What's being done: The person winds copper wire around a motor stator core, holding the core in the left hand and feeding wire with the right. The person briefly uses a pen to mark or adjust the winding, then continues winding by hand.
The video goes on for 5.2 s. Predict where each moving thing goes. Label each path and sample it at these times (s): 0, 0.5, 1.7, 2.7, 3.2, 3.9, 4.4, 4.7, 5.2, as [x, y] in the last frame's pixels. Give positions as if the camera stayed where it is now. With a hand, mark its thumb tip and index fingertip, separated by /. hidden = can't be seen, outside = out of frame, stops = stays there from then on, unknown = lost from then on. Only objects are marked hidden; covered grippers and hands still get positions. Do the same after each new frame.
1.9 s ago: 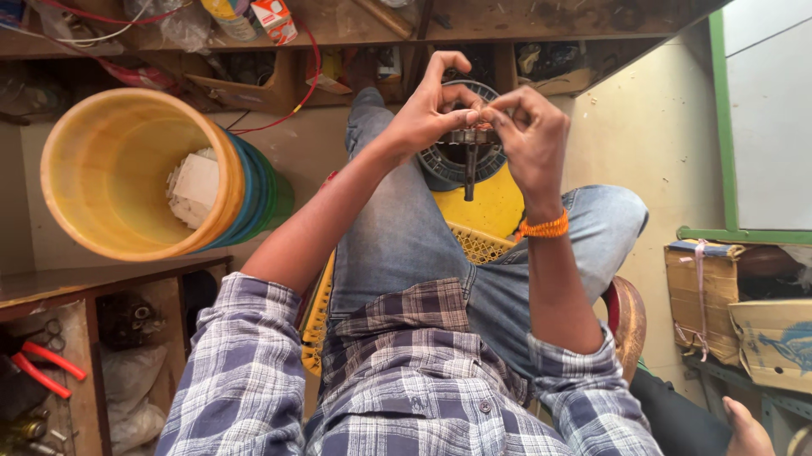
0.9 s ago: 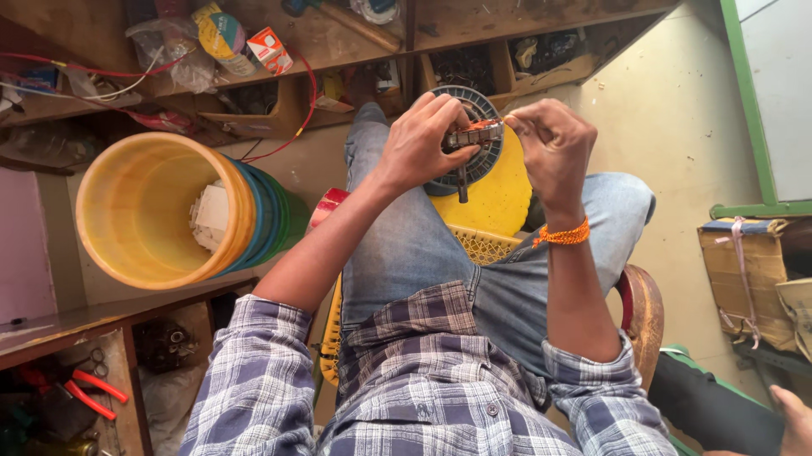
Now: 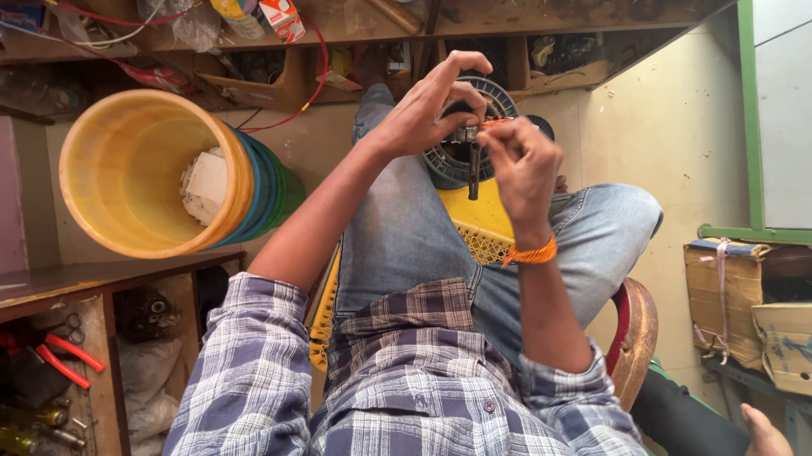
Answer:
thin copper winding wire: [481, 132] [513, 156] [485, 114] [476, 165] [477, 166] [500, 165] [534, 128] [512, 98] [531, 120]
left hand: [473, 123]/[483, 70] [485, 153]/[485, 120] [486, 123]/[466, 43] [466, 95]/[462, 53] [500, 91]/[491, 5] [475, 91]/[458, 2] [487, 146]/[479, 121] stops
right hand: [481, 136]/[491, 135] [512, 156]/[520, 163] [487, 116]/[493, 116] [474, 167]/[478, 174] [475, 166]/[478, 168] [503, 169]/[499, 166] [541, 129]/[546, 129] [516, 92]/[522, 93] [539, 114]/[542, 114]

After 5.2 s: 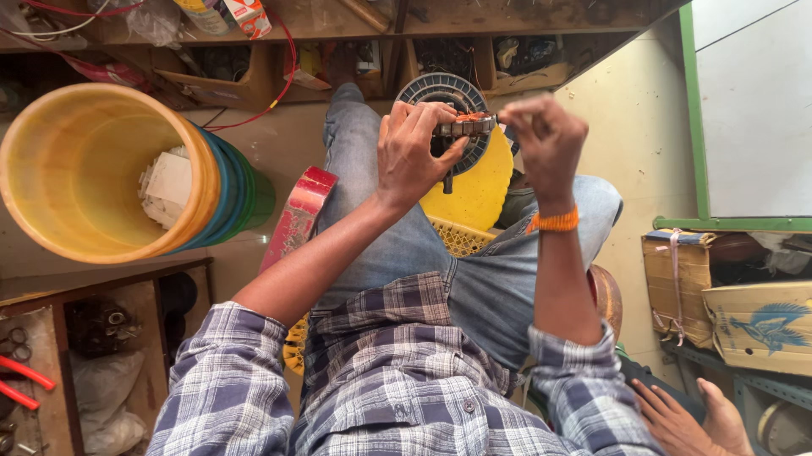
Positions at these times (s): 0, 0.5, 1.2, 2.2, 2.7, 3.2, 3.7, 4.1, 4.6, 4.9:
thin copper winding wire: [500, 115] [495, 110] [446, 90] [441, 162] [458, 175] [503, 140] [467, 90] [440, 95] [439, 162] [481, 161]
left hand: [464, 141]/[451, 120] [458, 141]/[444, 120] [457, 120]/[426, 59] [437, 117]/[448, 45] [443, 138]/[454, 94] [456, 147]/[454, 117] [462, 145]/[460, 118] [449, 112]/[412, 42] [441, 127]/[455, 73] [456, 145]/[456, 116]
right hand: [507, 110]/[510, 109] [496, 105]/[506, 105] [446, 83]/[459, 81] [443, 162]/[450, 168] [461, 179]/[461, 179] [507, 139]/[508, 145] [471, 83]/[471, 85] [439, 93]/[457, 93] [438, 163]/[447, 174] [482, 161]/[488, 167]

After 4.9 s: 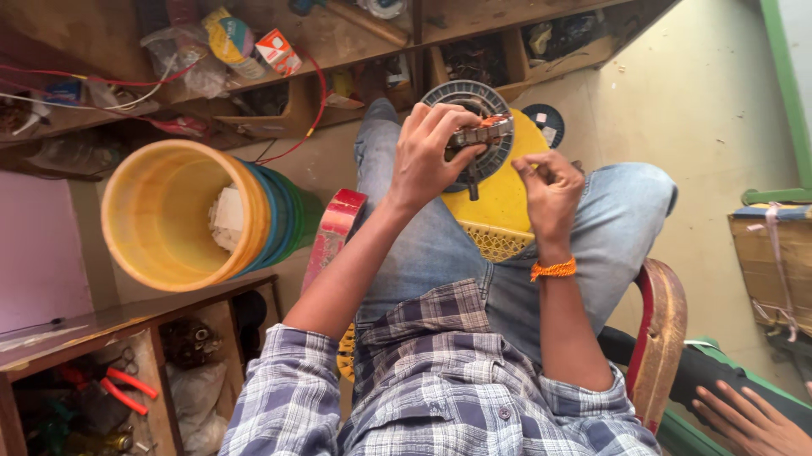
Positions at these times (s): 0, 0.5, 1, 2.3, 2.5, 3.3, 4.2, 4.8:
thin copper winding wire: [513, 160] [498, 103] [462, 100] [510, 108] [498, 87] [472, 160] [508, 119] [479, 100]
left hand: [481, 149]/[476, 120] [486, 147]/[479, 121] [473, 115]/[436, 53] [487, 145]/[480, 120] [490, 146]/[481, 115] [464, 128]/[470, 54] [495, 147]/[485, 118] [484, 111]/[440, 48]
right hand: [514, 159]/[521, 165] [500, 95]/[507, 96] [463, 98]/[472, 92] [515, 104]/[520, 106] [501, 78]/[505, 84] [472, 160]/[480, 163] [511, 116]/[517, 119] [481, 98]/[482, 94]

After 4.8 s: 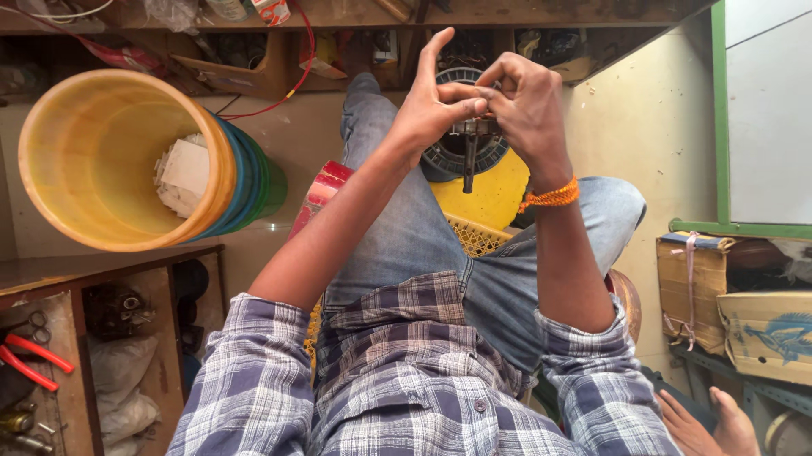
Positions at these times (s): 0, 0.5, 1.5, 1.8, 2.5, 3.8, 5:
thin copper winding wire: [482, 92] [470, 101] [465, 163] [499, 184] [502, 110] [474, 150] [526, 108]
left hand: [484, 105]/[448, 31] [481, 124]/[475, 38] [463, 123]/[486, 80] [488, 151]/[489, 114] [490, 146]/[483, 118] [466, 120]/[482, 37] [484, 142]/[479, 118]
right hand: [484, 91]/[487, 87] [476, 99]/[482, 100] [468, 166]/[472, 170] [501, 188]/[502, 187] [509, 108]/[512, 105] [477, 151]/[484, 154] [533, 106]/[535, 103]

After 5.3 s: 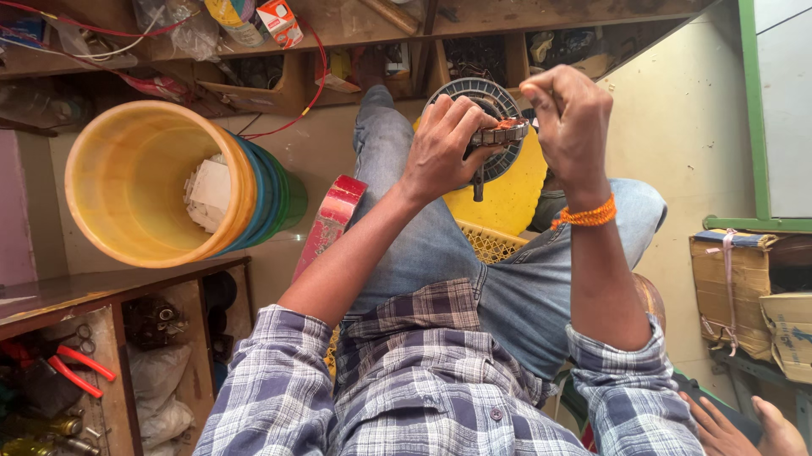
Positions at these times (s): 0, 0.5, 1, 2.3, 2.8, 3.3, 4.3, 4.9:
thin copper winding wire: [523, 89] [480, 89] [478, 155] [480, 90] [477, 157] [533, 149] [490, 92] [573, 128]
left hand: [496, 151]/[488, 125] [490, 116]/[456, 47] [475, 127]/[494, 76] [488, 110]/[455, 47] [472, 125]/[494, 56] [492, 149]/[492, 120] [496, 104]/[460, 43] [473, 127]/[475, 64]
right hand: [527, 85]/[532, 87] [485, 86]/[490, 82] [480, 158]/[485, 160] [485, 86]/[486, 87] [476, 160]/[485, 168] [535, 150]/[541, 157] [496, 89]/[497, 85] [578, 125]/[580, 129]

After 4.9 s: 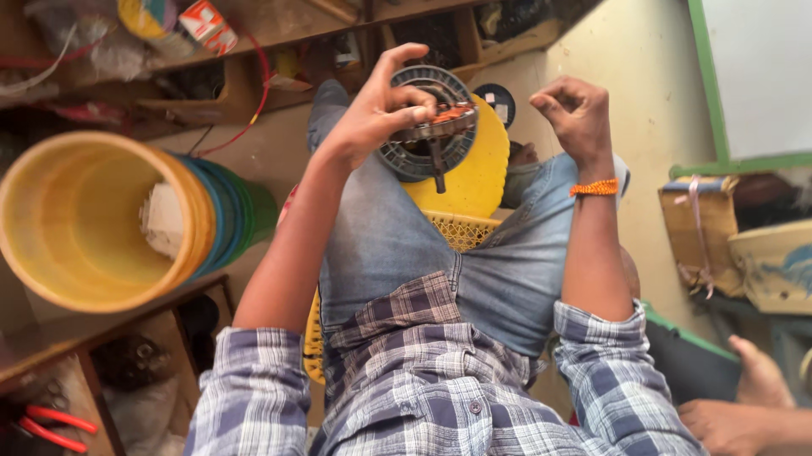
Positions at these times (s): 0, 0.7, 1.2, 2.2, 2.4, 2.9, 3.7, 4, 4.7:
thin copper winding wire: [530, 101] [490, 175] [466, 215] [417, 152] [453, 150] [450, 101] [427, 99] [432, 149] [464, 123]
left hand: [427, 116]/[420, 49] [410, 114]/[401, 32] [417, 116]/[417, 45] [428, 137]/[431, 109] [432, 140]/[433, 112] [436, 137]/[440, 109] [432, 109]/[396, 24] [421, 119]/[425, 40] [445, 141]/[434, 114]
right hand: [534, 98]/[537, 101] [499, 179]/[498, 176] [473, 220]/[469, 216] [419, 153]/[423, 146] [458, 153]/[451, 158] [458, 96]/[459, 99] [425, 96]/[438, 93] [435, 150]/[444, 152] [467, 122]/[476, 127]

